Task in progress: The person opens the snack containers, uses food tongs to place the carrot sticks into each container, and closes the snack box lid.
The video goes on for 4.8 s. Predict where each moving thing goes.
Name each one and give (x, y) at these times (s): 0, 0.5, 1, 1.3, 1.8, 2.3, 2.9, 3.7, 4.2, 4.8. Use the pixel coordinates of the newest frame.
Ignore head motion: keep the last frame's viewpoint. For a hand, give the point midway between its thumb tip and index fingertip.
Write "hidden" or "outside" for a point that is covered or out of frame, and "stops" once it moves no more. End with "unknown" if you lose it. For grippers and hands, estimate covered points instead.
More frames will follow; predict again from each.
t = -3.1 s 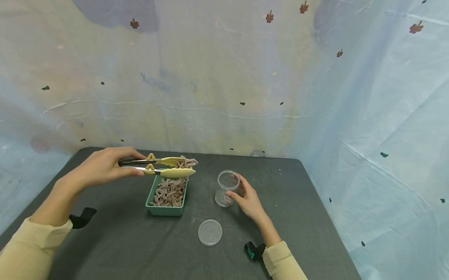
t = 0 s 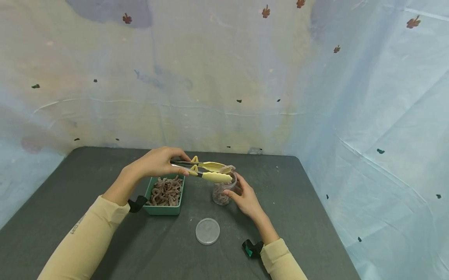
yellow-tipped food tongs: (194, 166) (193, 167) (185, 167) (171, 168) (147, 174) (140, 183) (143, 184) (144, 184) (140, 181) (136, 181)
bunch of brownish snack sticks: (226, 174) (221, 197) stops
left hand: (186, 169) (185, 169) (176, 170) (163, 170) (138, 177) (131, 186) (137, 185) (137, 186) (133, 186) (128, 185)

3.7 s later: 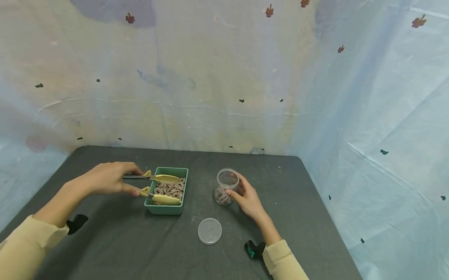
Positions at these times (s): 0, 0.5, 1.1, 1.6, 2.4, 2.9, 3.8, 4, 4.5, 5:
yellow-tipped food tongs: (146, 184) (142, 181) (138, 180) (135, 176) (134, 173) (144, 166) (179, 160) (186, 161) (196, 163) (195, 164)
bunch of brownish snack sticks: hidden (170, 187) (171, 184) (172, 178) (173, 173) (184, 169) (218, 165) (224, 166) (231, 169) (230, 170)
left hand: (139, 186) (135, 185) (130, 184) (127, 180) (125, 176) (134, 168) (170, 162) (177, 163) (188, 165) (187, 166)

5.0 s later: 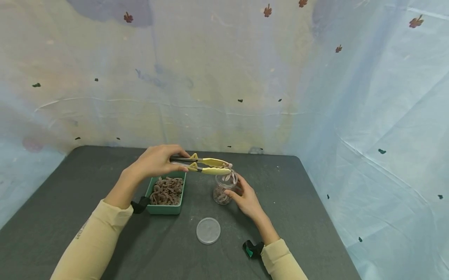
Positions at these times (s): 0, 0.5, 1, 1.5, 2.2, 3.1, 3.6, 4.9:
yellow-tipped food tongs: (193, 163) (196, 166) (194, 166) (179, 165) (147, 173) (146, 178) (148, 176) (143, 173)
left hand: (185, 166) (188, 169) (186, 168) (172, 168) (139, 175) (141, 180) (143, 177) (133, 176)

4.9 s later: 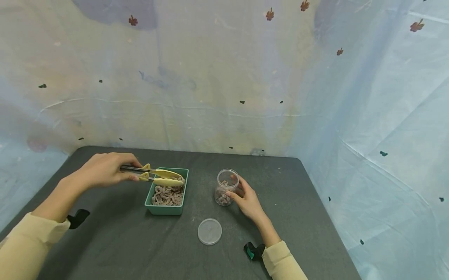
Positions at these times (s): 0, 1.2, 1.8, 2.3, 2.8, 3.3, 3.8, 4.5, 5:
yellow-tipped food tongs: (145, 173) (143, 170) (145, 166) (162, 162) (185, 162) (194, 164) (193, 165) (165, 168) (145, 174)
bunch of brownish snack sticks: (176, 179) (178, 175) (179, 170) (198, 165) (220, 167) (227, 180) hidden hidden hidden
left hand: (136, 176) (134, 172) (136, 169) (154, 165) (177, 165) (186, 168) (184, 168) (157, 170) (136, 177)

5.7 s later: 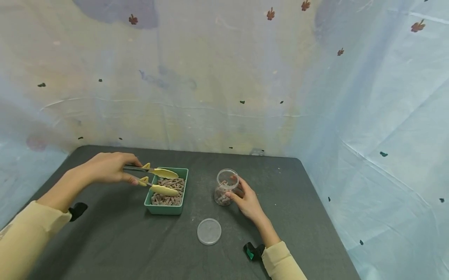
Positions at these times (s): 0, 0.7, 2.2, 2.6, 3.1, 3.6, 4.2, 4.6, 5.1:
yellow-tipped food tongs: (145, 176) (148, 175) (140, 172) (140, 172) (141, 169) (150, 163) (171, 158) (188, 159) (197, 166)
bunch of brownish snack sticks: hidden hidden (174, 175) (174, 175) (176, 171) (185, 166) (207, 163) (223, 164) (230, 174)
left hand: (138, 176) (142, 178) (132, 175) (132, 176) (132, 172) (141, 165) (161, 161) (179, 162) (189, 168)

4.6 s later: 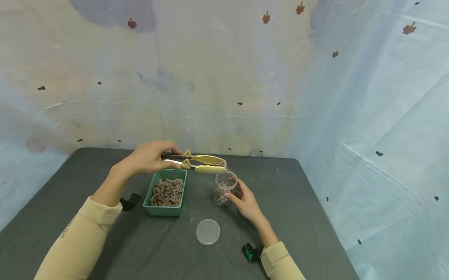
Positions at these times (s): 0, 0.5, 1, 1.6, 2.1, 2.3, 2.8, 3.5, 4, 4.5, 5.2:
yellow-tipped food tongs: (187, 160) (195, 167) (194, 167) (170, 167) (147, 172) (139, 176) (138, 182) (149, 185) (147, 185) (146, 183) (141, 181)
bunch of brownish snack sticks: (221, 165) (229, 175) (223, 189) hidden hidden hidden hidden hidden hidden hidden hidden
left hand: (178, 163) (187, 169) (186, 169) (162, 170) (139, 175) (132, 178) (131, 183) (144, 185) (140, 187) (137, 187) (132, 184)

